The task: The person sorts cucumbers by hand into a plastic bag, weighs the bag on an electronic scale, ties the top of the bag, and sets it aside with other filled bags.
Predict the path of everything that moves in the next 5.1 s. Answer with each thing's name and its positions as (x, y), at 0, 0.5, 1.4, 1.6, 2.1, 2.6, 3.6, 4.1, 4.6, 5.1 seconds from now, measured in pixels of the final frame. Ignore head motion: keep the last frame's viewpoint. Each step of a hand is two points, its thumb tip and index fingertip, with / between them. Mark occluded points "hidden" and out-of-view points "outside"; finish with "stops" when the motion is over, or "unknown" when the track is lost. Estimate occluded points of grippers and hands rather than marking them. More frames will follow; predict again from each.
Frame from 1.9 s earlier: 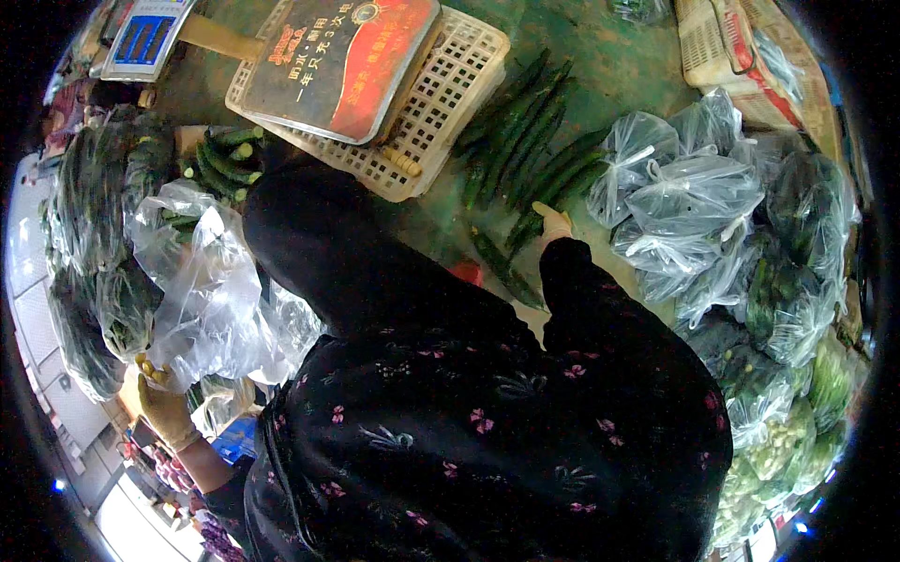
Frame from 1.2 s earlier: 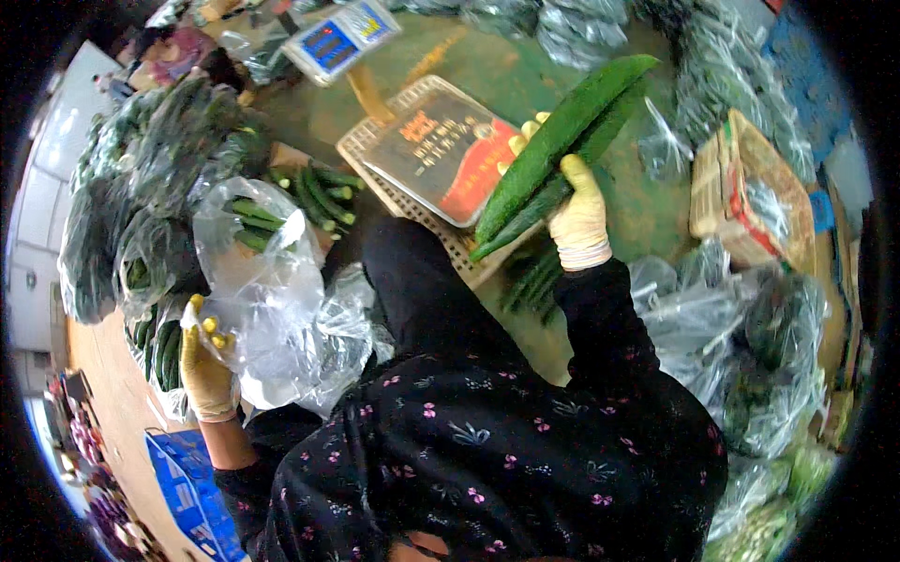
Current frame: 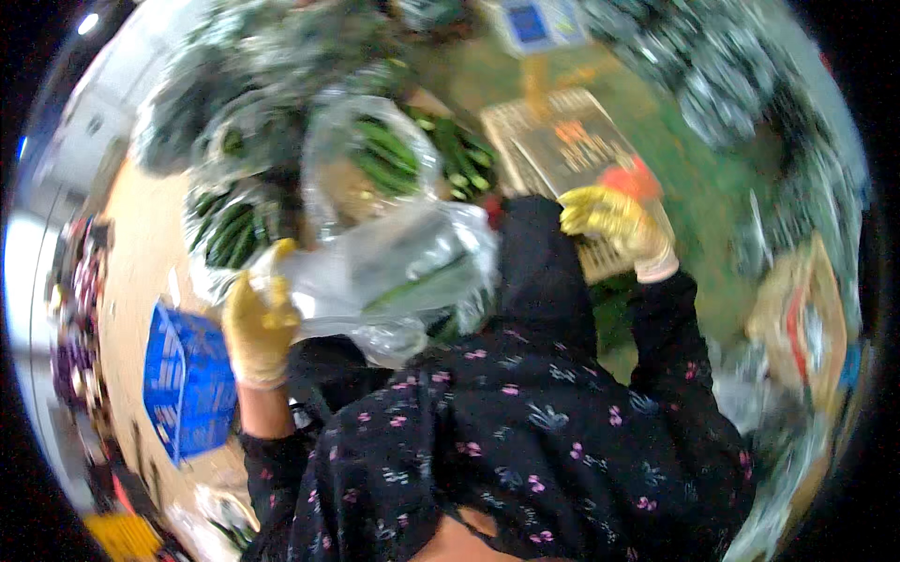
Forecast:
clear plastic bag: (394, 267) (367, 268) (376, 266) (387, 265) (366, 269) (374, 272) (346, 294) (396, 276) stops
bunch of green cucumbers: (549, 387) (549, 387) (670, 304) (630, 345) (615, 331) (621, 322) (412, 276) (444, 288) hidden hidden
left hand: (250, 279)/(267, 255) (224, 268)/(238, 241) (226, 240)/(256, 228) (240, 258)/(269, 230) (212, 257)/(246, 243) (217, 268)/(246, 249) (184, 305)/(226, 261) (227, 288)/(262, 258) (232, 265)/(260, 250) (228, 268)/(266, 248)
right hand: (591, 221)/(567, 199) (555, 395)/(565, 394) (680, 292)/(664, 288) (638, 326)/(633, 328) (622, 323)/(613, 332) (627, 315)/(626, 315) (444, 280)/(415, 239) (692, 240)/(681, 227) (576, 317)/(579, 315) (573, 299)/(578, 285)

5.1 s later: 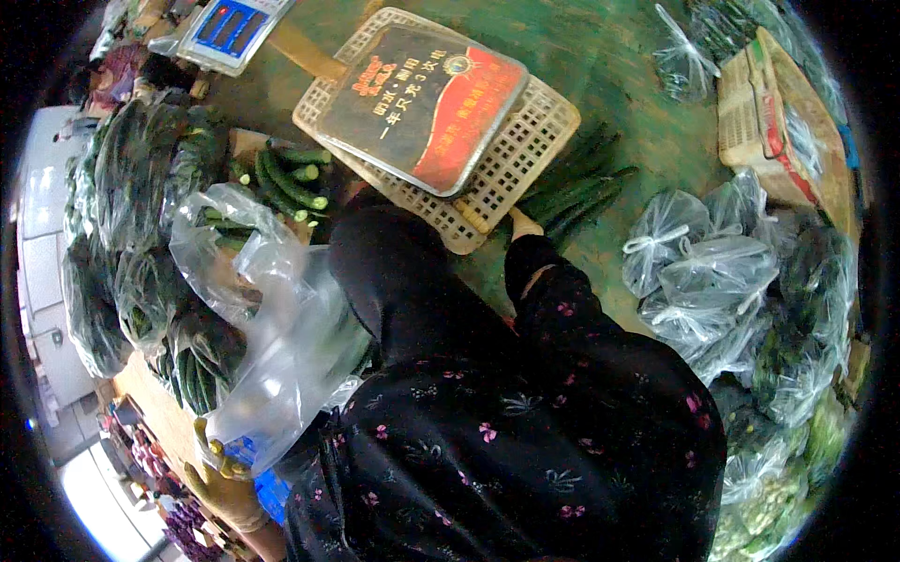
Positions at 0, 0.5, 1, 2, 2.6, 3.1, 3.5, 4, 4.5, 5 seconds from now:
clear plastic bag: (292, 362) (292, 354) (279, 385) (192, 416) (326, 80) (470, 91) (462, 79) (445, 83) (406, 79) (366, 93)
single green cucumber: hidden (577, 220) (420, 173) hidden hidden hidden hidden hidden hidden hidden
pair of green cucumbers: hidden hidden hidden hidden hidden (587, 206) (587, 206) (600, 196) (590, 44) (421, 82)
left hand: (185, 463)/(195, 423) (191, 465)/(199, 427) (206, 472)/(211, 430) (127, 516)/(112, 451) (46, 207)/(93, 130) (238, 153)/(305, 117) (260, 166)/(320, 137) (276, 167)/(334, 144) (219, 146)/(287, 89) (194, 156)/(267, 91)
right hand: (513, 223)/(511, 205) (543, 201)/(536, 201) (437, 208)/(403, 156) (198, 223)/(208, 176) outside (625, 189)/(624, 187) (545, 223)/(567, 236) (597, 197)/(588, 195) (491, 110)/(482, 42) (486, 55)/(476, 17)

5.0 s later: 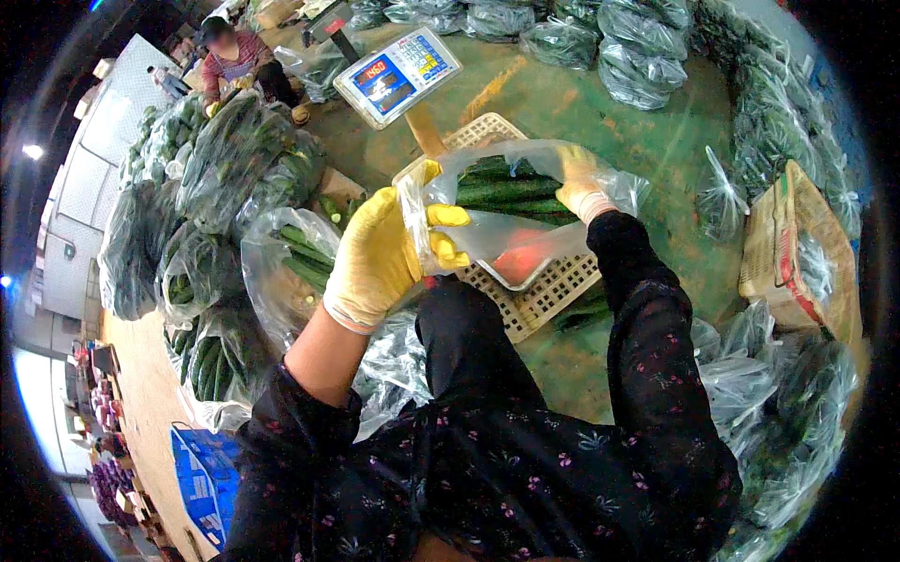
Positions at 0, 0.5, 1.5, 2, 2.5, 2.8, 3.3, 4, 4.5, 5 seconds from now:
clear plastic bag: (517, 200) (529, 201) (537, 216) (524, 204) (532, 209) (545, 207) (533, 236) (508, 228) (502, 231) (497, 232)
pair of green cucumbers: (509, 190) (526, 187) (549, 203) hidden hidden hidden hidden hidden hidden hidden
bunch of green cucumbers: (582, 309) (582, 309) (582, 309) (597, 295) (631, 290) (746, 240) (495, 215) (529, 225) (628, 227) (566, 216)
left hand: (388, 186)/(444, 167) (388, 192)/(430, 163) (359, 213)/(402, 200) (369, 224)/(410, 216) (370, 219)/(419, 213) (379, 194)/(431, 189) (328, 183)/(408, 157) (358, 204)/(415, 191) (365, 203)/(422, 192) (339, 208)/(404, 189)
right hand: (567, 181)/(566, 147) (566, 225)/(558, 211) (586, 337)/(582, 338) (581, 297)/(579, 308) (613, 308)/(607, 309) (685, 276)/(679, 239) (547, 216)/(527, 164) (580, 212)/(569, 183) (578, 226)/(561, 190) (559, 219)/(548, 192)

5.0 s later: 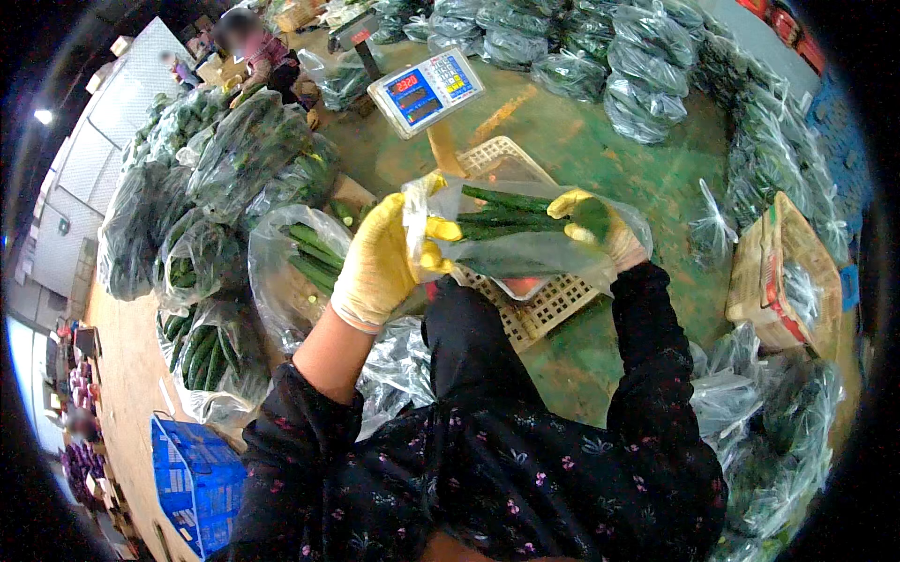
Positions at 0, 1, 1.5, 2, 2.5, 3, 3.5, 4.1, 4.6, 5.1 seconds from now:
clear plastic bag: (523, 232) (529, 230) (529, 230) (481, 202) outside (540, 508) (555, 499) (556, 519) (508, 489) (488, 371)
bunch of green cucumbers: (588, 218) (529, 218) hidden hidden hidden hidden hidden hidden hidden hidden
left hand: (386, 195)/(441, 187) (429, 222)/(400, 195) (423, 206)/(437, 216) (175, 90)/(191, 90) unknown
right hand: (568, 232)/(560, 207) (620, 246)/(660, 199) (649, 219)/(651, 194) outside (311, 552)/(202, 400) (464, 503)/(454, 442) (503, 483)/(476, 455) outside/(546, 484) (386, 396)/(319, 340) (567, 304)/(566, 293)

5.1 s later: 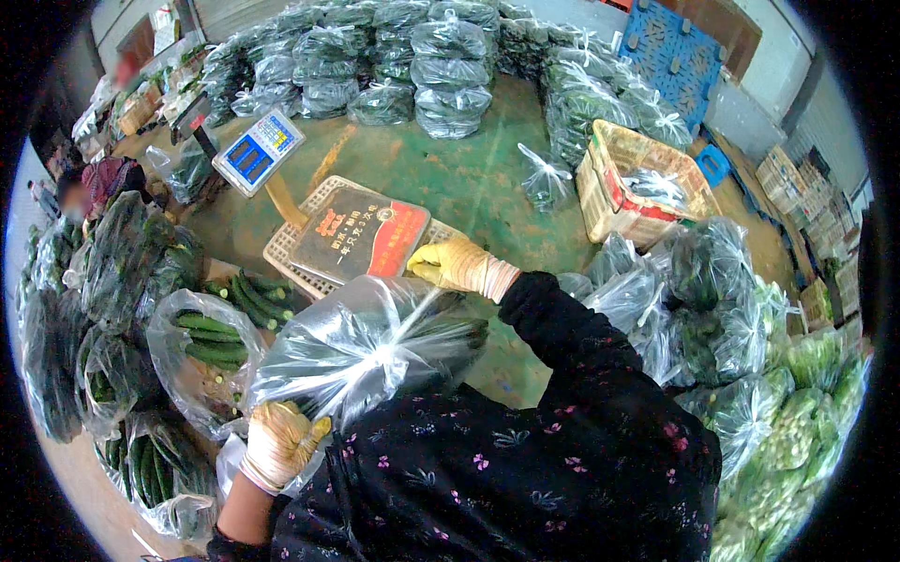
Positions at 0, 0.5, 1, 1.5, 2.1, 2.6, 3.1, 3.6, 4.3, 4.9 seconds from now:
clear plastic bag: (373, 348) (412, 369) (369, 393) (375, 372) (372, 349) (367, 349) (418, 314) (512, 345) (555, 182) (548, 169)
left hand: (325, 429)/(296, 443) (348, 380)/(336, 329) (309, 348)/(334, 347) (320, 358)/(324, 341) (335, 417)/(317, 432) (325, 377)/(336, 393) (312, 350)/(329, 357) (296, 384)/(310, 396) (285, 405)/(293, 411) (328, 437)/(332, 426)
right hand: (413, 271)/(411, 265) (380, 384)/(307, 319) (362, 394)/(336, 361) (297, 324)/(278, 319) (395, 273)/(383, 263) (375, 381)/(358, 346) (462, 279)/(455, 281) (514, 330)/(516, 326) (573, 152)/(583, 153) (463, 355)/(461, 359)

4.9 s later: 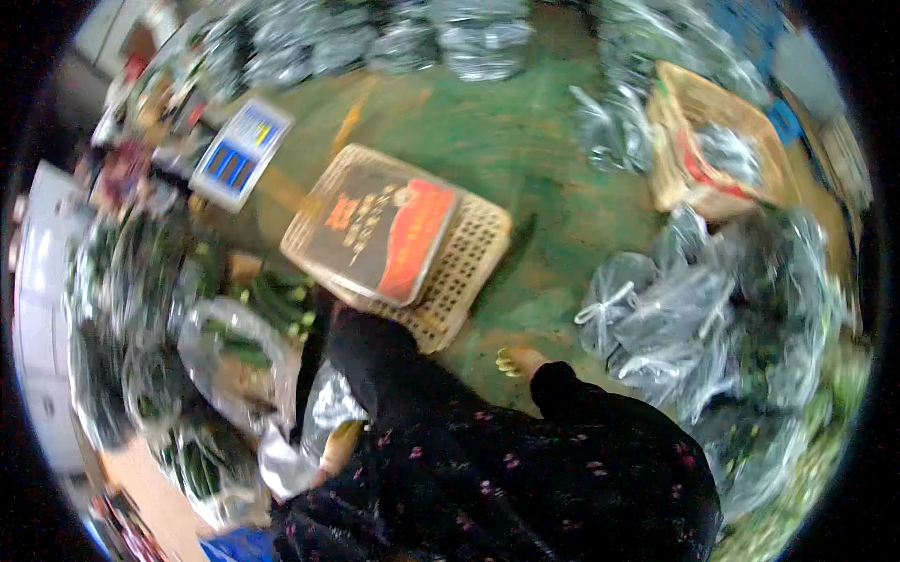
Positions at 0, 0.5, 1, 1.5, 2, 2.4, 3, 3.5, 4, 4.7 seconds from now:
large clear bag of cucumbers: (330, 407) (336, 432) (339, 430) (347, 424) (351, 418) (354, 412) (346, 428) (331, 441) stops
left hand: (358, 429)/(363, 417) (346, 459)/(352, 451) (368, 465)/(341, 456) (318, 479)/(319, 474) (313, 493)/(319, 485) (310, 491)/(321, 482) (299, 496)/(301, 484) (283, 505)/(289, 493) outside/(356, 561) (272, 472)/(273, 473)
right hand: (509, 343)/(507, 345) (348, 223)/(339, 213) (345, 417)/(334, 409) (351, 387)/(339, 369) (375, 386)/(368, 369) (372, 378)/(366, 366) (356, 394)/(357, 381) (284, 448)/(278, 441) (323, 430)/(324, 425) (331, 442)/(330, 432)

